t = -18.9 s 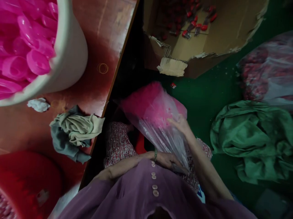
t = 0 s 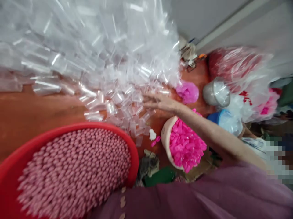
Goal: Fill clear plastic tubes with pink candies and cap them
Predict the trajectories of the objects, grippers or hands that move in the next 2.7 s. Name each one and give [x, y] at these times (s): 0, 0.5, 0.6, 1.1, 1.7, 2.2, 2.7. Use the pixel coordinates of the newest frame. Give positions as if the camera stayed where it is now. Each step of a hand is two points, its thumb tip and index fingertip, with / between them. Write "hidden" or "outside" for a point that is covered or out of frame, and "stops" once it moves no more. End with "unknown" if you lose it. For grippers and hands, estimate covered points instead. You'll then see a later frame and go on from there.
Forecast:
right hand: [145, 105]/[140, 95] [150, 146]/[148, 137] [146, 148]/[146, 138] [140, 161]/[141, 151] [132, 169]/[132, 159] outside outside

